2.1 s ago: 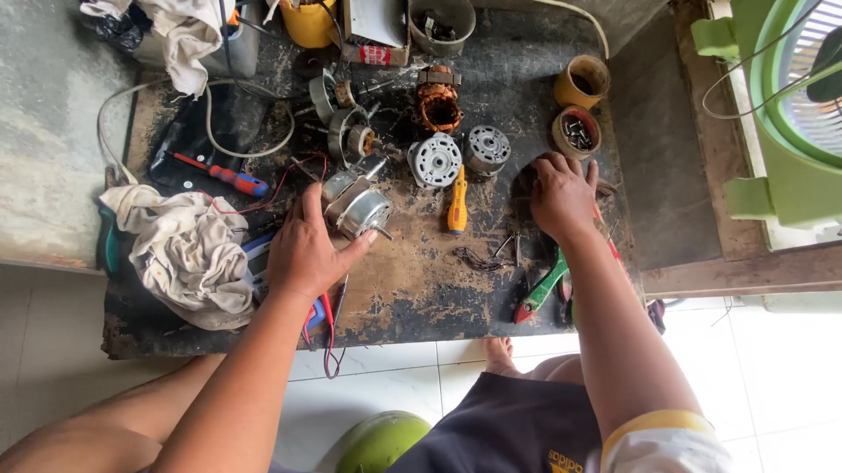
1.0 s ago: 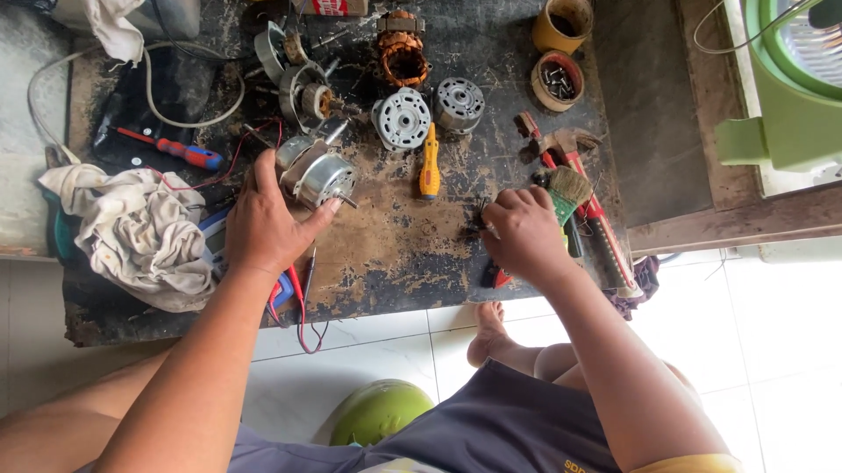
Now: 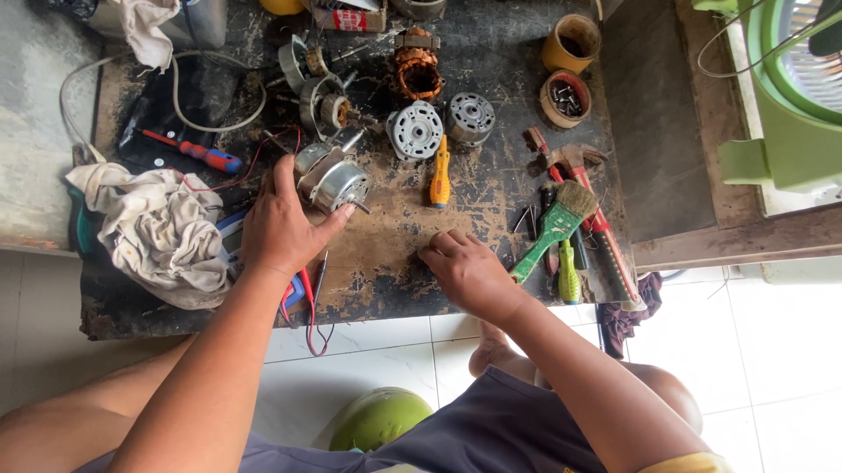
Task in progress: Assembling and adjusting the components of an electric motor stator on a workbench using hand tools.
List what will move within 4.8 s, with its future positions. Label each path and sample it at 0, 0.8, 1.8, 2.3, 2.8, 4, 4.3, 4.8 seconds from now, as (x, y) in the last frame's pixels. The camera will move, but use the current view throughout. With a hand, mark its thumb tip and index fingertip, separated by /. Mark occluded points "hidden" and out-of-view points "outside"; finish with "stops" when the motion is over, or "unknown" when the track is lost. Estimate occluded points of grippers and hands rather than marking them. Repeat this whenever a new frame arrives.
yellow-handled screwdriver: (439, 177) (438, 173) (439, 126) stops
brown ring with red lining: (566, 99) (566, 99) (553, 101) (553, 99) (526, 98) (519, 104) (514, 108) (501, 121)
bunch of small screws: (566, 99) (566, 99) (552, 105) (556, 100) hidden (521, 106) (516, 110) (502, 120)
grey perforated motor end cap: (470, 118) (470, 118) (470, 118) (470, 118) (472, 111) (465, 93) stops
right hand: (434, 262)/(427, 262) (441, 234)/(432, 201) (536, 112)/(543, 91) (541, 107)/(557, 78) (494, 135)/(509, 108) (511, 133)/(527, 66) (501, 136)/(520, 84) (471, 130)/(526, 108)

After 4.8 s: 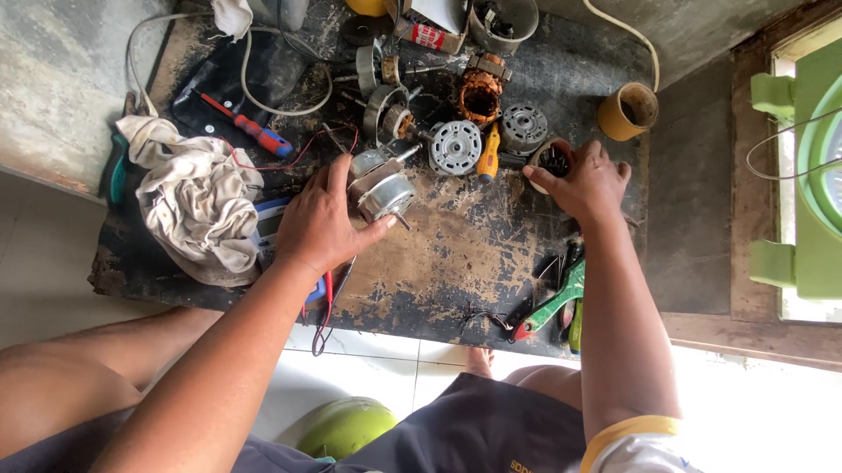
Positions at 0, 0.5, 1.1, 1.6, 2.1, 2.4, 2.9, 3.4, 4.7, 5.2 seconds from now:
brown ring with red lining: (551, 166) (531, 190) (501, 233) (486, 224) (494, 225) (529, 192) (581, 148) (568, 157) stops
bunch of small screws: (553, 164) (531, 189) (504, 233) (488, 225) (494, 226) stops
left hand: (386, 223)/(349, 159) (387, 222)/(350, 159) (390, 224)/(350, 161) (389, 224)/(348, 160) (391, 223)/(350, 159) (391, 226)/(351, 160) (391, 220)/(351, 155) (389, 223)/(350, 155) (395, 231)/(351, 166) (408, 228)/(358, 163)
right hand: (523, 168)/(578, 159) (502, 208)/(552, 185) (499, 264)/(509, 217) (476, 251)/(494, 203) (491, 256)/(494, 197) (519, 226)/(527, 167) (562, 168)/(590, 139) (553, 192)/(557, 176) (499, 242)/(495, 235) (486, 240)/(482, 232)

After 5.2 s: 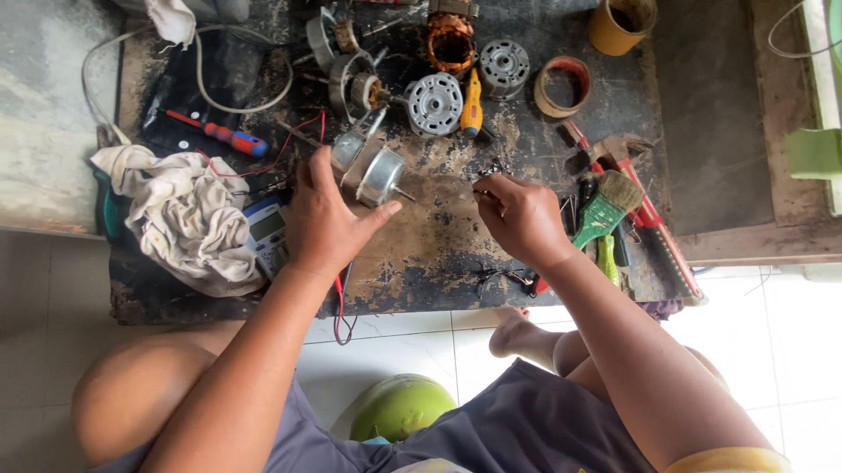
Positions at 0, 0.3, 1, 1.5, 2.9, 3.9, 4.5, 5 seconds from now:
long thin bolt: (476, 192) (408, 200) hidden hidden hidden (430, 179) hidden hidden
left hand: (396, 204)/(328, 148) (387, 210)/(330, 150) (376, 211)/(326, 142) (364, 209)/(321, 142) (386, 203)/(332, 136) (381, 206)/(333, 145) (377, 218)/(342, 143) (375, 221)/(338, 145)
right hand: (482, 199)/(475, 191) (424, 205)/(413, 207) (356, 181)/(344, 176) (360, 182)/(350, 175) (530, 179)/(527, 169) (429, 193)/(423, 167) (366, 198)/(341, 175) (370, 197)/(344, 173)

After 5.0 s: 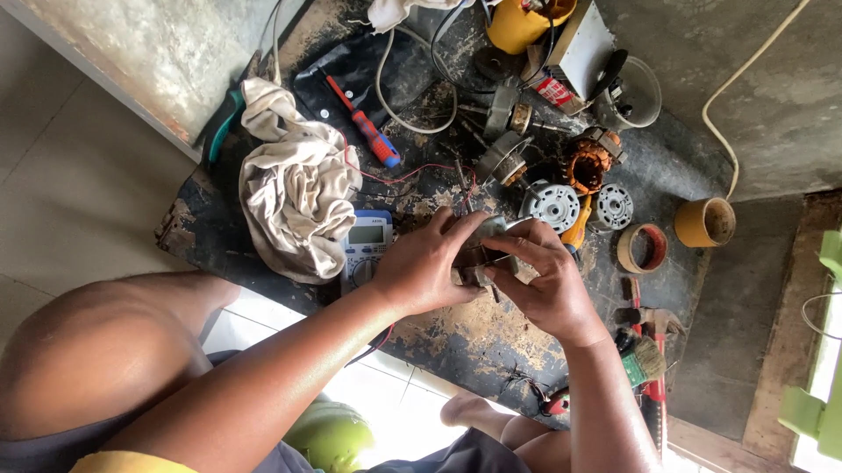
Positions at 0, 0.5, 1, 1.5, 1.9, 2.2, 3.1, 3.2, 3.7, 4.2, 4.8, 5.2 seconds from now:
silver electric motor assembly: (482, 247) (482, 247) (482, 246) (486, 249) (500, 252) (502, 254) (518, 264) (532, 268) stops
long thin bolt: hidden hidden hidden hidden (542, 263) (552, 278) (547, 297) (537, 299) (508, 298) (504, 302) (487, 315) (487, 320)
left hand: (477, 292)/(485, 211) (475, 290)/(484, 208) (476, 291)/(484, 209) (479, 292)/(484, 208) (479, 287)/(474, 221) (498, 294)/(471, 240) (498, 293)/(495, 231) (529, 302)/(519, 271) (504, 300)/(505, 294) (494, 300)/(495, 293) (479, 298)/(468, 326) (478, 304)/(472, 323)
right hand: (487, 270)/(482, 241) (490, 271)/(484, 243) (487, 271)/(483, 241) (492, 269)/(489, 241) (536, 268)/(547, 242) (542, 280)/(556, 254) (539, 308)/(555, 283) (531, 308)/(554, 288) (508, 307)/(533, 299) (512, 312)/(512, 309) (504, 322)/(503, 325) (504, 337)/(499, 338)

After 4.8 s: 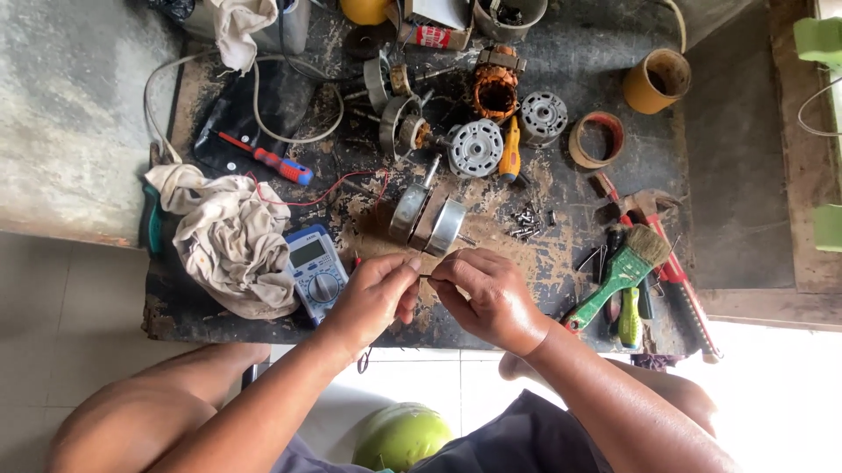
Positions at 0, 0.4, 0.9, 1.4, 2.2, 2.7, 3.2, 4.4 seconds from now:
long thin bolt: (425, 276) (424, 281) (418, 287) (418, 277) (422, 283) (419, 278) (438, 247) (421, 240)
left hand: (420, 264)/(420, 293) (422, 269)/(426, 288) (419, 258)/(408, 304) (414, 256)/(416, 289) (411, 263)/(410, 288) (408, 252)/(413, 294) (404, 239)/(404, 236) (409, 241)/(414, 231)
right hand: (435, 276)/(433, 280) (425, 291)/(429, 294) (419, 311)/(422, 303) (425, 278)/(427, 277) (425, 289)/(429, 274) (428, 284)/(431, 286) (446, 252)/(453, 250) (431, 247)/(434, 245)

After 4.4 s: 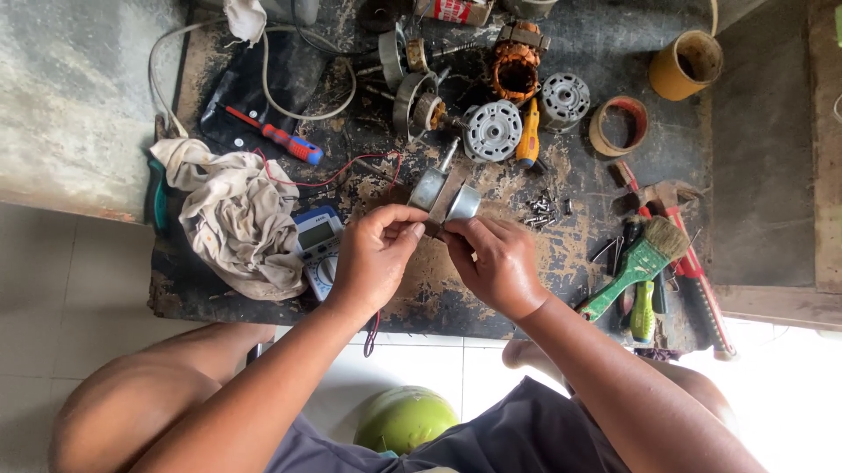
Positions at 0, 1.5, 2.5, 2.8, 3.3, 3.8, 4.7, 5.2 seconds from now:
right hand: (446, 234)/(448, 232) (452, 231)/(425, 206) (455, 223)/(432, 209) (451, 226)/(429, 212) (451, 230)/(443, 221) (455, 230)/(446, 223) (645, 298)/(655, 282) (664, 342)/(671, 334)

